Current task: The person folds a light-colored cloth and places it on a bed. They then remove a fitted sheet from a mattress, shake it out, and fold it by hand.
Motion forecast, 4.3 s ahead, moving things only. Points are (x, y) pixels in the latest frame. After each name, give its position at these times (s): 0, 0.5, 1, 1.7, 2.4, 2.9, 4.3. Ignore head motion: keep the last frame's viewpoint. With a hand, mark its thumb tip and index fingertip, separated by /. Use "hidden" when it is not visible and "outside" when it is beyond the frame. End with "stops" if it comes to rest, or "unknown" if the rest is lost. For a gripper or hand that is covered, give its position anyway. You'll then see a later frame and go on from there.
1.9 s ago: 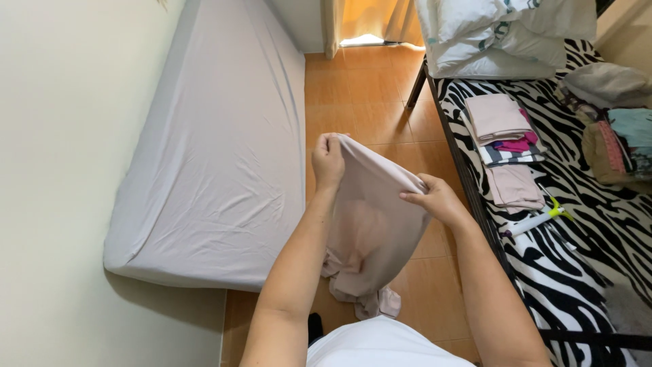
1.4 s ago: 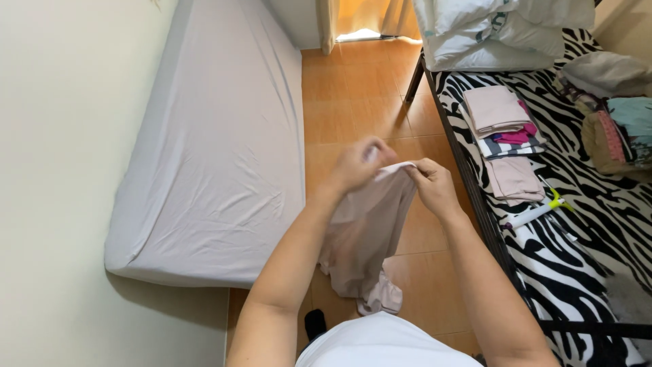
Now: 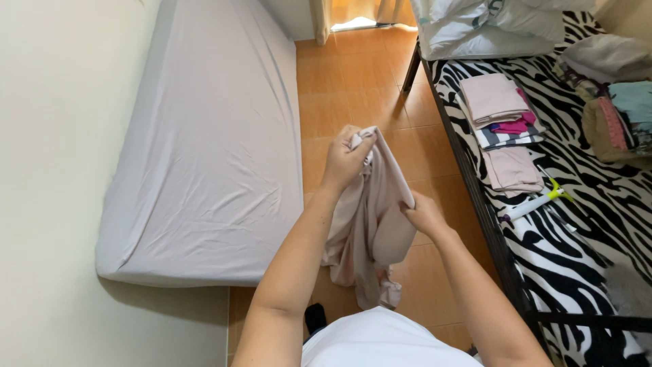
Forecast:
pale pink fitted sheet: (371, 218) (380, 227) (358, 212) (365, 207) (371, 218) (367, 209) (343, 203)
left hand: (372, 137)/(369, 141) (394, 191)/(393, 173) (346, 152)/(352, 155) (332, 146)/(331, 145) (395, 159)/(402, 152) (342, 135)/(349, 135) (326, 130)/(343, 127)
right hand: (400, 204)/(400, 195) (403, 168)/(401, 164) (428, 182)/(426, 179) (418, 135)/(410, 134) (386, 180)/(398, 150) (413, 176)/(407, 169) (349, 189)/(357, 175)

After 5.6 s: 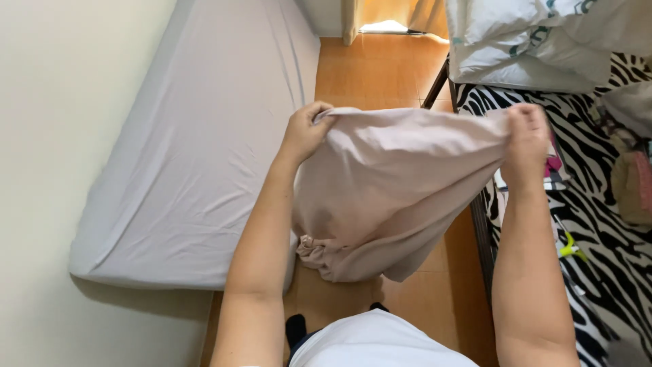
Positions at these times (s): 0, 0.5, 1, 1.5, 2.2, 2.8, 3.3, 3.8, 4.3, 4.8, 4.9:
pale pink fitted sheet: (387, 189) (374, 214) (371, 201) (355, 206) (362, 193) (373, 202) (367, 198) (364, 206) (378, 187) (368, 191) (361, 194)
left hand: (336, 119)/(335, 117) (391, 144)/(384, 123) (331, 148)/(338, 141) (322, 144)/(330, 139) (319, 144)/(327, 136) (359, 154)/(358, 153) (360, 162)/(361, 157) (370, 148)/(374, 143) (307, 149)/(313, 146) (354, 111)/(359, 105) (370, 122)/(371, 118)
right hand: (512, 111)/(513, 112) (393, 144)/(390, 135) (428, 146)/(426, 135) (383, 182)/(376, 174) (434, 130)/(431, 130) (420, 111)/(417, 112) (394, 126)/(393, 134) (379, 163)/(374, 148) (439, 125)/(431, 118) (400, 138)/(413, 126) (378, 156)/(395, 116)

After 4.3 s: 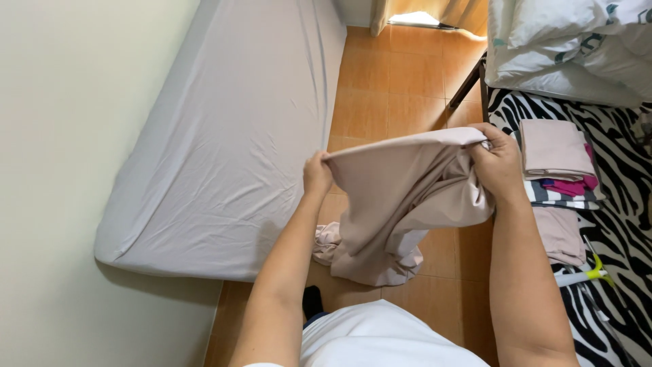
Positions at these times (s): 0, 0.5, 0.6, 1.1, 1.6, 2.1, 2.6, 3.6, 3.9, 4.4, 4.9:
pale pink fitted sheet: (397, 202) (389, 207) (383, 211) (377, 209) (380, 212) (383, 214) (398, 199) (425, 176) (392, 214) (406, 188) (415, 153)
left hand: (322, 159)/(328, 156) (379, 126)/(385, 119) (395, 137)/(395, 132) (380, 158)/(364, 136) (389, 151)/(392, 150) (410, 145)/(411, 142) (363, 174)/(368, 169) (387, 143)/(393, 129) (426, 147)/(430, 141) (383, 176)/(378, 172) (353, 169)/(358, 165)
right hand: (467, 143)/(459, 134) (424, 153)/(437, 141) (400, 171)/(420, 130) (398, 152)/(399, 154) (411, 152)/(417, 157) (403, 167)/(421, 127) (459, 120)/(463, 130) (528, 118)/(538, 114) (424, 166)/(431, 126) (459, 96)/(451, 98) (524, 47)/(518, 41)

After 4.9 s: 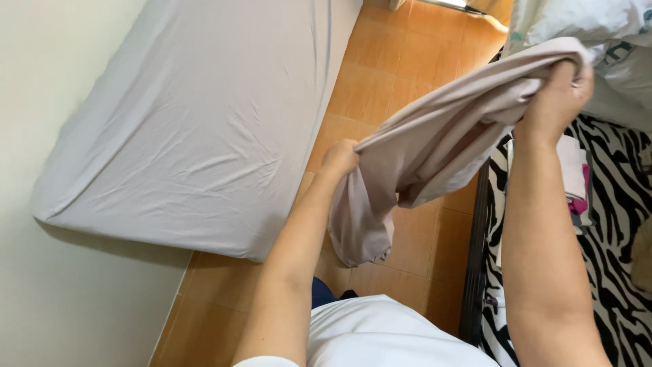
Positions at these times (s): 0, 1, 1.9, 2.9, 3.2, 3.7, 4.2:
pale pink fitted sheet: (423, 153) (437, 122) (407, 146) (396, 149) (401, 151) (430, 163) (393, 173)
left hand: (357, 158)/(363, 155) (407, 115)/(416, 105) (403, 122)/(408, 126) (379, 126)/(386, 123) (392, 121)/(401, 115) (409, 149)/(412, 136) (437, 132)/(442, 127)
right hand: (560, 60)/(554, 52) (551, 46)/(542, 40) (447, 111)/(448, 99) (433, 117)/(431, 117) (455, 116)/(452, 121) (484, 124)/(483, 126) (422, 141)/(419, 134)

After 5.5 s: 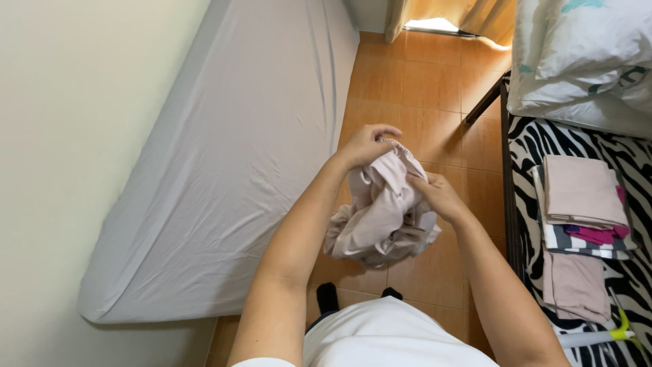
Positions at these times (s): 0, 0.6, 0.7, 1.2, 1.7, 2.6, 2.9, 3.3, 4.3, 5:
pale pink fitted sheet: (385, 209) (393, 207) (392, 209) (392, 194) (382, 202) (379, 199) (383, 193) (375, 201) (358, 195) (367, 200)
left hand: (396, 146)/(399, 137) (379, 164)/(373, 169) (395, 175)/(380, 178) (376, 139)/(378, 140) (384, 137)/(385, 128) (378, 165)/(379, 162) (371, 130)/(374, 128) (345, 103)/(353, 114) (342, 106)/(348, 101) (289, 88)/(302, 92)
right hand: (410, 177)/(403, 183) (438, 162)/(428, 165) (434, 163)/(425, 166) (421, 167)/(430, 163) (400, 163)/(399, 166) (416, 160)/(407, 161) (421, 159)/(421, 160) (429, 167)/(431, 156) (420, 180)/(426, 172) (477, 136)/(470, 139)

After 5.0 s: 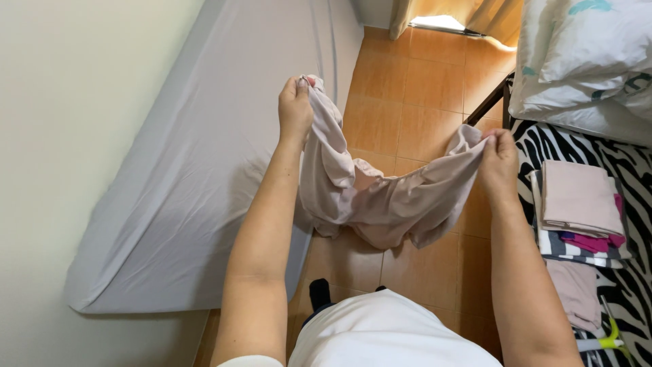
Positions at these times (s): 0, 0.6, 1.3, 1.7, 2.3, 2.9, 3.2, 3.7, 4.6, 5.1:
pale pink fitted sheet: (375, 196) (380, 198) (380, 195) (389, 201) (392, 212) (392, 203) (388, 210) (381, 212) (388, 191) (400, 187)
left hand: (302, 79)/(314, 84) (416, 160)/(407, 142) (408, 138)/(408, 137) (351, 106)/(353, 105) (355, 104)/(354, 89) (416, 138)/(416, 115) (422, 149)/(420, 140) (410, 149)/(409, 146) (391, 186)/(397, 180) (387, 153)/(383, 160)
right hand: (491, 134)/(484, 137) (436, 112)/(430, 113) (413, 161)/(412, 165) (486, 144)/(485, 154) (495, 138)/(502, 141) (423, 140)/(422, 140) (423, 142)/(423, 154) (411, 155)/(406, 147) (443, 124)/(440, 124) (478, 122)/(474, 122)

